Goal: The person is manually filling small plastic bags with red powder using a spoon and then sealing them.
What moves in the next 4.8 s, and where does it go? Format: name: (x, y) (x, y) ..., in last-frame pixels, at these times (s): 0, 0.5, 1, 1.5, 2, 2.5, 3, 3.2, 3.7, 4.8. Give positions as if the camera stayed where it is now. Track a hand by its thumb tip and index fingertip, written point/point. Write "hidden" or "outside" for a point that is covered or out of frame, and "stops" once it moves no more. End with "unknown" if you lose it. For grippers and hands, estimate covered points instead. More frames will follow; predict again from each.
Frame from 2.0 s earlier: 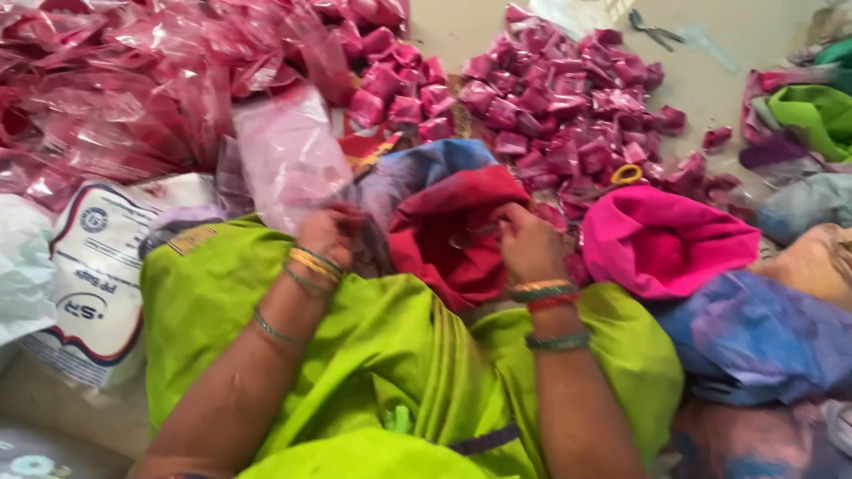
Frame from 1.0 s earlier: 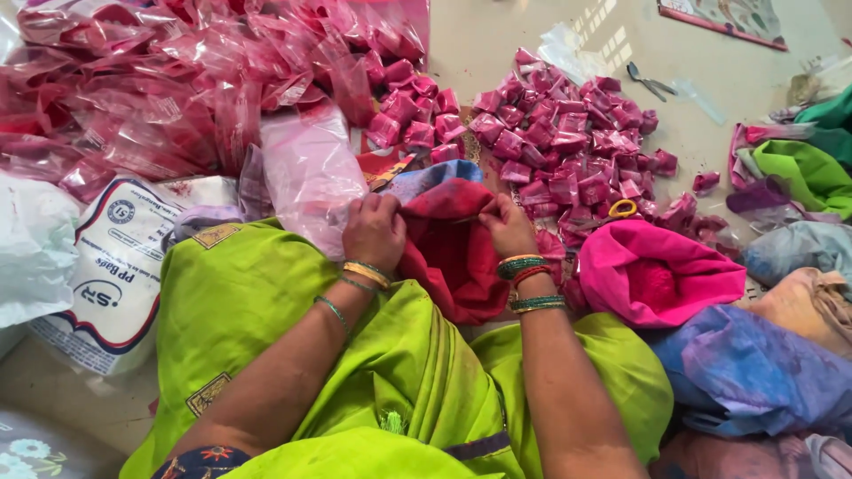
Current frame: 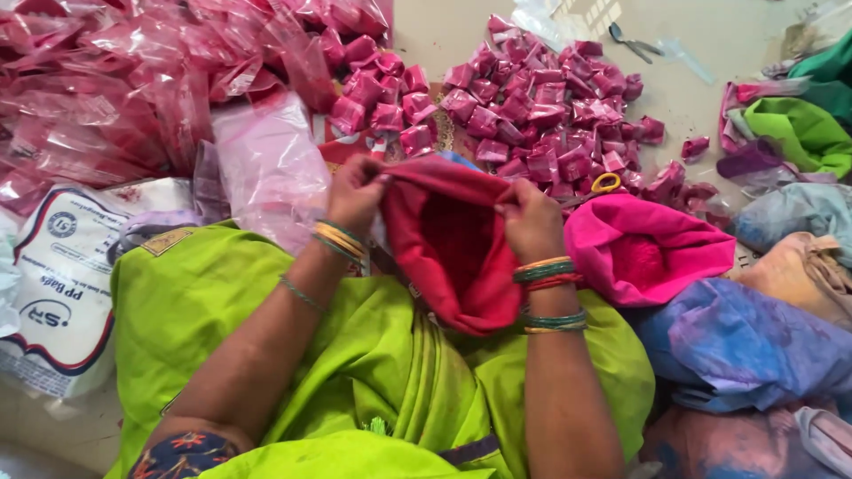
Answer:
red and blue cloth sack of powder: (450, 239) (455, 240) (434, 242) (416, 235) (434, 238) stops
small metal spoon: hidden hidden hidden hidden hidden hidden (453, 233) (457, 239) (467, 252) hidden
translucent pale pink pack of empty bags: (270, 168) (270, 168) (270, 168) (270, 159) (282, 151) (274, 154) (276, 170) (280, 171) (279, 158) (276, 172)
left hand: (391, 178)/(388, 173) (440, 239)/(438, 199) (416, 239)/(433, 191) (314, 214)/(303, 202) (309, 191)/(305, 188) (310, 186)/(312, 190) (308, 210)/(310, 223) (288, 191)/(285, 195) (319, 198)/(317, 194) (393, 244)/(385, 245)
right hand: (496, 204)/(501, 198) (499, 200)/(509, 189) (493, 218)/(506, 213) (455, 247)/(465, 238) (459, 217)/(465, 214) (456, 217)/(461, 214) (455, 213)/(460, 207) (467, 217)/(470, 212) (470, 214)/(472, 210) (408, 257)/(387, 237)

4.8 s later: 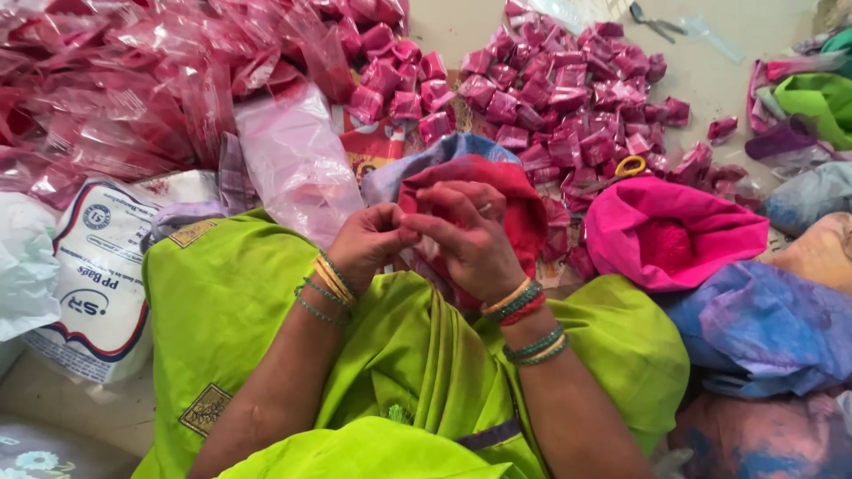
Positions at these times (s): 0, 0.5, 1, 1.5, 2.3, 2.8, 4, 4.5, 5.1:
small metal spoon: hidden hidden hidden hidden (488, 232) (495, 218) (509, 213) (462, 214) (498, 222)
small clear plastic bag: (406, 249) (400, 250) (423, 213) (381, 207) (380, 212) (378, 211) (387, 200) stops
left hand: (412, 225)/(404, 227) (417, 221)/(406, 221) (434, 243)/(422, 222) (363, 179)/(361, 154) (354, 178)/(361, 164) (355, 179)/(358, 166) (353, 169)/(354, 167) (349, 169)/(378, 175) (337, 186)/(362, 170)
right hand: (430, 236)/(410, 215) (425, 270)/(421, 255) (422, 269)/(413, 232) (407, 273)/(376, 240) (491, 231)/(496, 220) (500, 221)/(504, 212) (547, 212)/(560, 218) (503, 208)/(514, 215) (481, 232)/(489, 242)

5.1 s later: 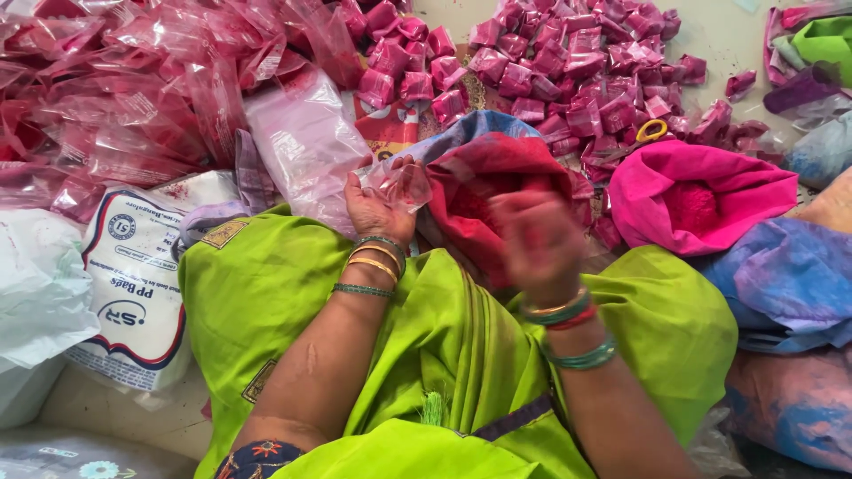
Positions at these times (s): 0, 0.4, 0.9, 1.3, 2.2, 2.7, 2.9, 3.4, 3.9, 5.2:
small metal spoon: (516, 198) (534, 200) (513, 199) (515, 196) (425, 200) (500, 202) (520, 202) (515, 198) (500, 189) (514, 208)
right hand: (506, 209)/(516, 219) (546, 189)/(558, 198) (542, 195)/(554, 199) (552, 194)/(565, 199) (441, 228)/(447, 229) (534, 192)/(547, 195) (533, 196)/(544, 202) (548, 197)/(564, 199) (542, 188)/(558, 191) (533, 200)/(545, 206)

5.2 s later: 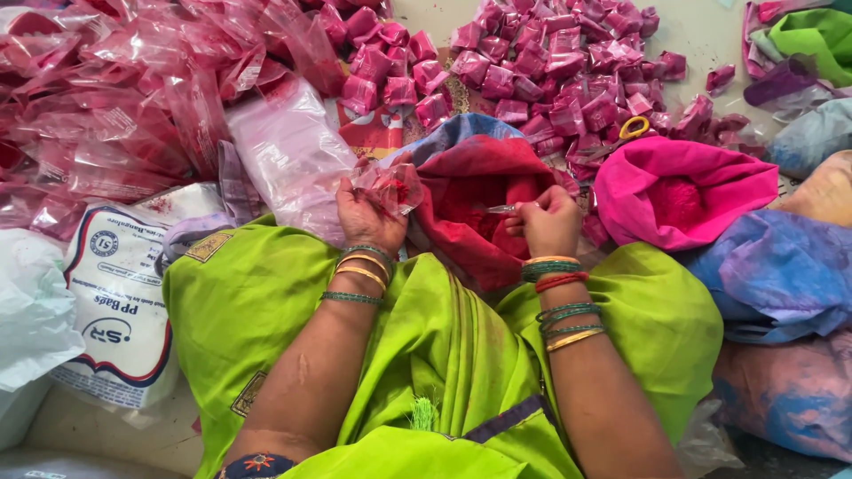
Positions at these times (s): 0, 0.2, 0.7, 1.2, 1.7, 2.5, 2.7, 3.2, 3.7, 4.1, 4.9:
small metal spoon: (502, 209) (488, 209) (499, 197) hidden hidden hidden hidden hidden hidden hidden (480, 244)
small clear plastic bag: (387, 186) (388, 186) (390, 185) (392, 185) (387, 181) (506, 161) (506, 181) (489, 190) (477, 200) (475, 210) (471, 207)
left hand: (344, 175)/(369, 157) (345, 176)/(371, 154) (342, 173)/(368, 155) (342, 172)/(371, 156) (344, 174)/(376, 156) (470, 173)/(472, 143) (498, 222)/(481, 149) (481, 227)/(484, 191) (484, 230)/(488, 188) (481, 226)/(483, 203) (471, 218)/(468, 202)
right hand: (520, 200)/(532, 206) (520, 203)/(532, 203) (539, 195)/(554, 197) (442, 193)/(450, 198) (520, 191)/(530, 198) (526, 175)/(528, 168) (526, 188)/(526, 180) (501, 216)/(508, 185) (491, 205)/(496, 200) (483, 211)/(490, 206) (473, 205)/(479, 202)

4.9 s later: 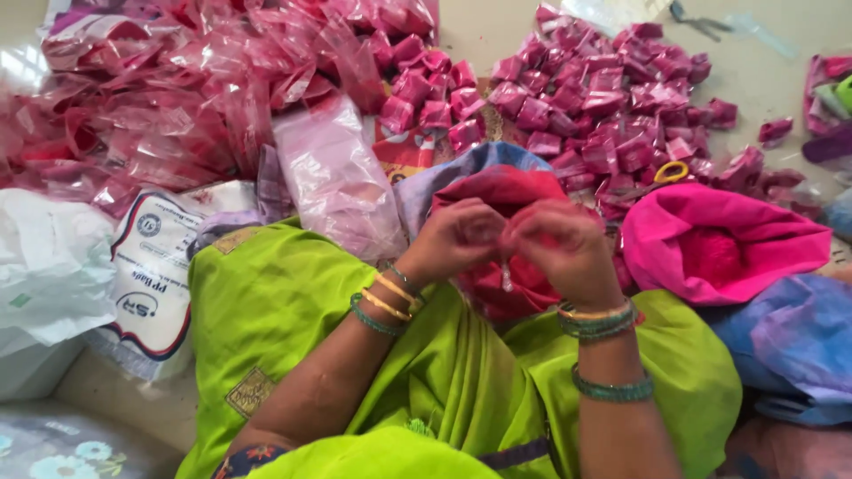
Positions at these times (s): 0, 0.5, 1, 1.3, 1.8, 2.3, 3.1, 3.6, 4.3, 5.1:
small clear plastic bag: (503, 237) (486, 233) (485, 215) (437, 87) (414, 26) hidden hidden hidden hidden hidden
translucent pale pink pack of empty bags: (337, 177) (337, 177) (337, 177) (337, 177) (337, 177) (337, 177) (326, 173) (321, 161) (336, 162) (333, 168)
left hand: (502, 247)/(500, 232) (491, 248)/(490, 220) (478, 205)/(481, 204) (429, 81)/(434, 81) (405, 53)/(395, 40) (367, 251)/(375, 252) (361, 194)/(359, 190) (356, 182)/(353, 175) (335, 191)/(337, 188) (347, 196)/(343, 191)
right hand: (505, 235)/(511, 232) (504, 227)/(505, 223) (540, 189)/(548, 163) (560, 200)/(559, 193) (559, 206)/(556, 199) (552, 195)/(551, 190) (568, 199)/(566, 196) (556, 197)/(555, 194) (543, 201)/(540, 200) (530, 209)/(525, 206)

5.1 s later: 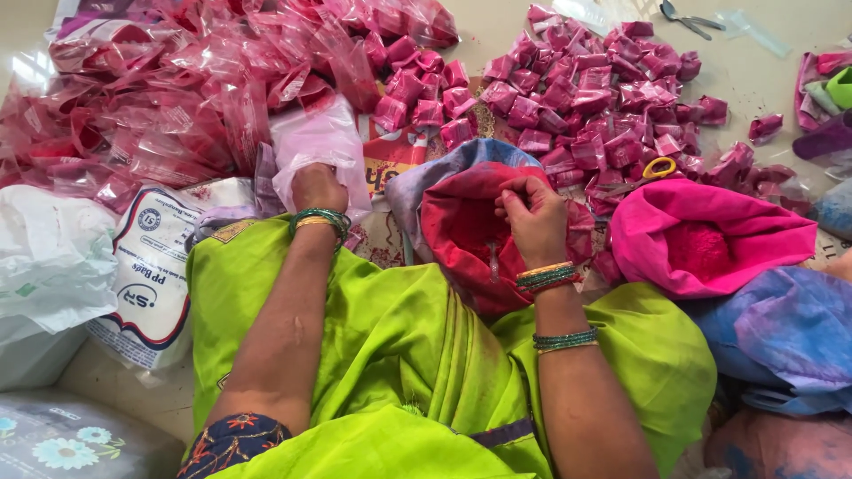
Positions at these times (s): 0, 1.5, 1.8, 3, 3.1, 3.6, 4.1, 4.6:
small clear plastic bag: hidden hidden hidden hidden hidden (348, 195) (440, 229) (457, 187)
translucent pale pink pack of empty bags: (318, 153) (337, 155) (335, 156) (335, 154) (337, 154) (328, 159) stops
left hand: (334, 181)/(330, 177) (349, 180)/(339, 185) (349, 180)/(340, 186) (356, 181)/(345, 185) (357, 182)/(345, 186) (363, 185)/(364, 187) (440, 221)/(443, 218) (436, 198)/(445, 191)
right hand: (506, 192)/(502, 188) (648, 406)/(665, 409) (654, 416)/(675, 424) (650, 416)/(676, 420) (653, 416)/(681, 421) (790, 393)/(778, 401) (436, 196)/(434, 181) (504, 176)/(504, 178)

